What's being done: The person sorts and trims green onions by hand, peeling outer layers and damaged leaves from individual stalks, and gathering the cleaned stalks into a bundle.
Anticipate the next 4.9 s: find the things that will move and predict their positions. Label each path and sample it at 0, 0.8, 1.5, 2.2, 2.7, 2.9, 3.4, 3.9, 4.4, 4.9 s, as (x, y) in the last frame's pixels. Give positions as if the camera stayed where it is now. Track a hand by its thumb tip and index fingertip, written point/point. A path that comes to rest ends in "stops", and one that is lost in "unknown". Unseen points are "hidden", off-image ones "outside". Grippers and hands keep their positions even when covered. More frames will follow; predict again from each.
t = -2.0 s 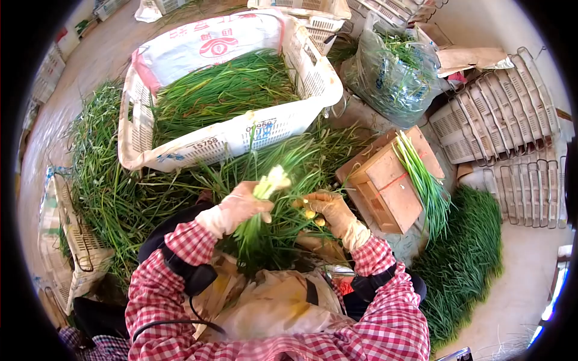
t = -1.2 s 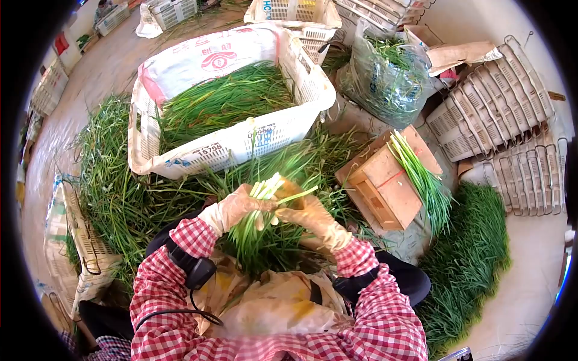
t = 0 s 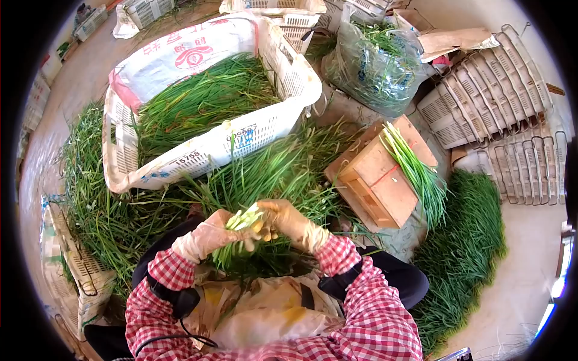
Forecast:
bunch of trimmed green onions: (240, 231) (231, 208) (259, 271) (246, 184) (327, 95) (397, 105) (415, 164) (414, 169) stops
bunch of leafy green onions: hidden hidden hidden hidden hidden hidden hidden hidden (262, 168) (278, 175)
left hand: (254, 238)/(258, 231) (240, 202)/(245, 189) (313, 283)/(312, 249) outside outside unknown
right hand: (258, 209)/(251, 214) (267, 211)/(271, 212) (260, 269)/(223, 160) (332, 202)/(336, 135) (307, 210)/(437, 68) (416, 164)/(459, 99) (429, 165)/(441, 144) (351, 166)/(355, 150) (266, 183)/(268, 184) (268, 182)/(271, 183)

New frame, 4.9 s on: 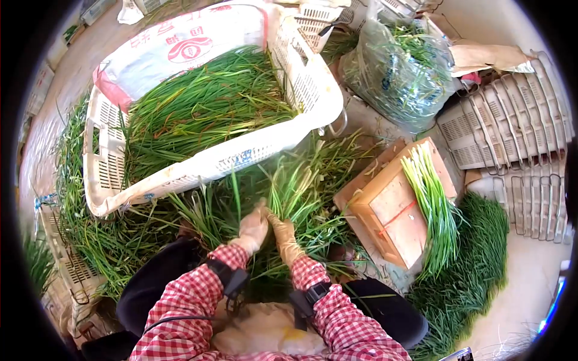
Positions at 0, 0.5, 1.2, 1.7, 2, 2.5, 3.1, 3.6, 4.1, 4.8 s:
bunch of leafy green onions: (280, 200) (287, 261) outside outside (184, 354) (198, 356) (196, 357) (181, 360) (193, 357) (201, 360)
left hand: (266, 211)/(262, 203) (273, 312)/(285, 263) outside outside outside outside outside outside outside outside
right hand: (267, 210)/(271, 207) (282, 289)/(282, 258) outside (229, 352)/(227, 349) (392, 213)/(380, 197) outside/(218, 353) (286, 310)/(280, 310) (263, 333)/(265, 328) outside/(238, 352) (242, 348)/(245, 345)

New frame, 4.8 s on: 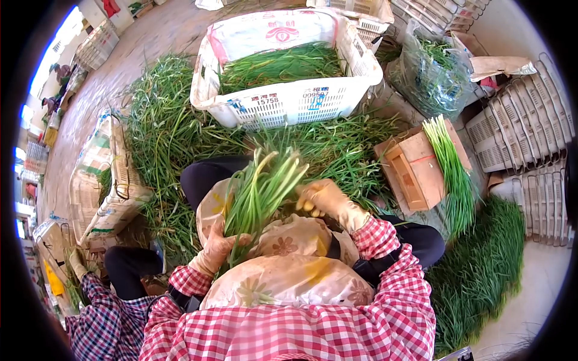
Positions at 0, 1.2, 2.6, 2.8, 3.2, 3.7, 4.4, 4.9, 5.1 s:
bunch of leafy green onions: (256, 200) (236, 198) (261, 203) (265, 209) (252, 213) (255, 192) (249, 201) stops
left hand: (249, 237)/(249, 219) (230, 242)/(231, 229) (252, 247)/(255, 238) (256, 248)/(259, 240) (236, 247)/(239, 226) (238, 238)/(243, 223) (245, 240)/(246, 218) (243, 246)/(243, 221) (240, 242)/(245, 222)
right hand: (297, 193)/(297, 200) (328, 168)/(325, 178) (271, 230)/(276, 217) (278, 218)/(278, 212) (363, 142)/(358, 146) (277, 181)/(279, 184) (351, 143)/(346, 144) (294, 188)/(282, 183) (282, 185)/(278, 191)

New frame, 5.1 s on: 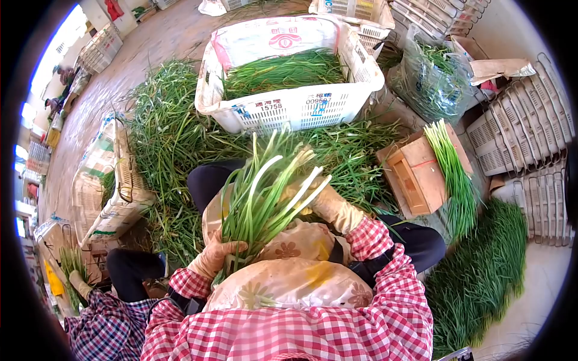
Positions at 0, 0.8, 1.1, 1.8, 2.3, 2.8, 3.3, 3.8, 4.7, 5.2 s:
bunch of leafy green onions: (255, 204) (259, 213) (258, 212) (246, 207) (258, 210) (252, 211) (224, 191) (240, 188) (247, 190) (228, 193)
left hand: (245, 245)/(250, 225) (249, 257)/(252, 240) (242, 254)/(245, 230) (242, 250)/(243, 236) (246, 249)/(250, 233) (226, 246)/(232, 224) (206, 221)/(225, 221) (215, 217)/(238, 213) (241, 206)/(256, 199) (224, 209)/(240, 194)
right hand: (286, 189)/(283, 195) (295, 199)/(289, 172) (285, 193)/(295, 185) (276, 198)/(275, 171) (284, 206)/(285, 197) (336, 142)/(341, 140) (322, 163)/(316, 163) (275, 161)/(272, 167) (290, 164)/(288, 172) (351, 165)/(344, 181)

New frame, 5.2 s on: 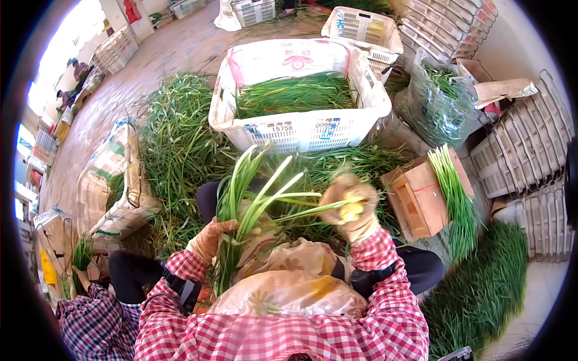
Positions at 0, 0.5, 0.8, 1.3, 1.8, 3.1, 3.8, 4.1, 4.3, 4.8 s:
bunch of leafy green onions: (240, 209) (221, 204) (248, 204) (241, 191) (267, 197) (260, 213) (259, 215) (238, 200) (250, 202) (263, 198)
left hand: (235, 224)/(249, 211) (225, 219)/(236, 208) (252, 230)/(259, 211) (241, 228)/(253, 222) (262, 227)/(270, 214) (258, 232)/(265, 215) (256, 228)/(259, 207) (245, 222)/(248, 214) (258, 223)/(261, 215) (259, 216)/(265, 209)
right hand: (356, 190)/(349, 204) (379, 169)/(385, 163) (302, 175)/(292, 167) (386, 136)/(385, 131) (295, 176)/(294, 175) (295, 193)/(294, 197) (330, 177)/(325, 189) (396, 146)/(401, 143) (299, 198)/(300, 183) (288, 199)/(285, 196)

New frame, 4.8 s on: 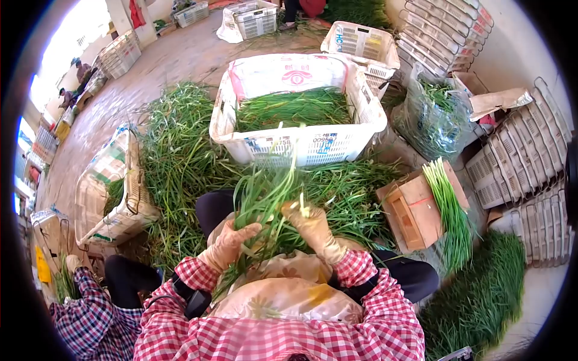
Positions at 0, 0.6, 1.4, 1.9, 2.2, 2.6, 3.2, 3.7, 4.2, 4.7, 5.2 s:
bunch of leafy green onions: (262, 209) (243, 206) (236, 214) (254, 227) (279, 226) (304, 173) (337, 188) (321, 200) (327, 203) (375, 157) (513, 158)
left hand: (258, 226)/(264, 221) (246, 232)/(247, 219) (239, 241)/(241, 227) (247, 254)/(253, 244) (252, 266)/(265, 254) (218, 240)/(225, 242) (158, 179)/(160, 182) (303, 195)/(309, 146) (340, 218)/(340, 220) (350, 150)/(359, 149) (339, 218)/(337, 210)
right hand: (285, 211)/(283, 208) (362, 166)/(360, 161) (350, 174)/(360, 173) (379, 160)/(375, 157) (286, 183)/(275, 183) (396, 108)/(388, 107) (398, 131)/(384, 133) (363, 145)/(343, 148) (424, 142)/(416, 141) (373, 156)/(374, 148) (510, 152)/(512, 149)

